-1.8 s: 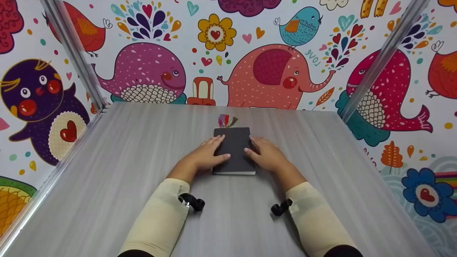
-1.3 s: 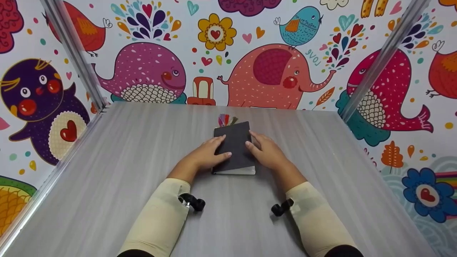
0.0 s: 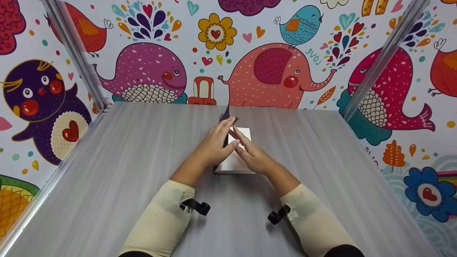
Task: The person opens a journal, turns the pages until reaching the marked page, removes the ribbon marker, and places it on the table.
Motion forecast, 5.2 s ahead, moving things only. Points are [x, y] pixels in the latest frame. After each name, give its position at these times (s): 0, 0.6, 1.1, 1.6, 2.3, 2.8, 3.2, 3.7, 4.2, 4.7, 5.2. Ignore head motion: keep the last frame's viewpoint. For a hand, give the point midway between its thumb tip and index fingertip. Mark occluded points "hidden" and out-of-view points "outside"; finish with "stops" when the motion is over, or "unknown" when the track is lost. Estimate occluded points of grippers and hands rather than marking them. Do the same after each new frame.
dark-covered journal with white pages: [232, 149] [230, 149] [224, 148] [219, 149] [214, 149] stops
left hand: [237, 133] [224, 129] [213, 134] [203, 139] [205, 150] [205, 154] stops
right hand: [233, 139] [234, 148] [232, 158] [232, 160] [230, 161] [229, 162] [231, 163] [237, 167] [243, 168] [243, 161] [240, 154]

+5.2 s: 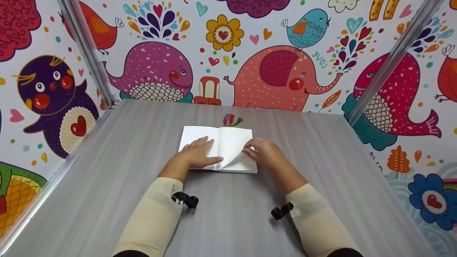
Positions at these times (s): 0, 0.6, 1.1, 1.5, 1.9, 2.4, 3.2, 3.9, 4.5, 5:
left hand: [217, 152] [223, 154] [223, 150] [222, 145] [215, 134] [210, 131] [212, 141] [209, 152] stops
right hand: [243, 154] [240, 150] [239, 147] [240, 145] [240, 151] unknown

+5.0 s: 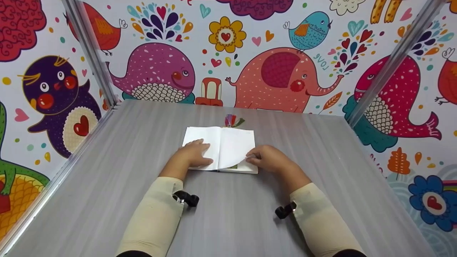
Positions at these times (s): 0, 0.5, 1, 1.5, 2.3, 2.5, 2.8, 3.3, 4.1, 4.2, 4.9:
yellow bookmark with purple tassel: [233, 166] [233, 166] [233, 166] [233, 166] [233, 166] [233, 166] [233, 166] [233, 166] [222, 148] [223, 147] [226, 149]
left hand: [211, 155] [211, 155] [218, 143] [219, 144] [215, 137] [215, 136] [218, 143] [217, 150] [213, 155] stops
right hand: [247, 163] [242, 152] [233, 143] [224, 140] [229, 136] [230, 137] [230, 137] [228, 139] [220, 146] [219, 147] [222, 151]

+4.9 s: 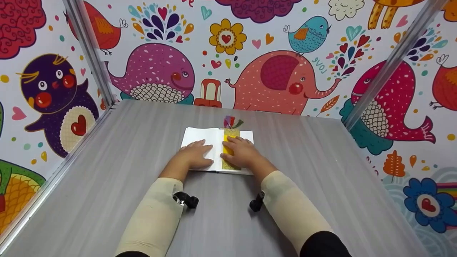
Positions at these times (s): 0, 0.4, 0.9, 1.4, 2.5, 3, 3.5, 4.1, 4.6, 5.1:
yellow bookmark with purple tassel: [231, 149] [237, 150] [244, 151] [246, 151] [248, 150] [253, 147] [265, 147] [271, 150] stops

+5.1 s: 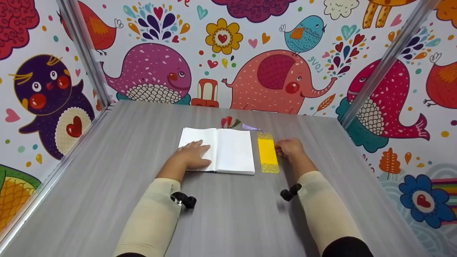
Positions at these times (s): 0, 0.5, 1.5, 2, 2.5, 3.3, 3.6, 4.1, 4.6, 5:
right hand: [276, 147] [271, 141] [241, 154] [239, 160] [239, 165] [243, 158] [239, 149] [230, 140] [221, 137] [221, 135]

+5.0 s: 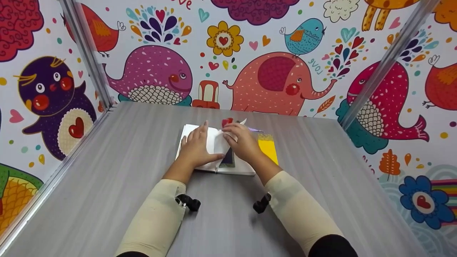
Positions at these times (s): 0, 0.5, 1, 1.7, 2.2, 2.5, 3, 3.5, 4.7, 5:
navy bookmark with green-gold border: [228, 156] [228, 156] [228, 156] [228, 156] [228, 156] [228, 156] [226, 150] [225, 150] [245, 150] [245, 150]
left hand: [215, 141] [215, 140] [219, 146] [217, 152] [212, 157] stops
right hand: [222, 136] [230, 137] [232, 144] [235, 149] [235, 150] [231, 149] [221, 149] [217, 151] [234, 152] [236, 148]

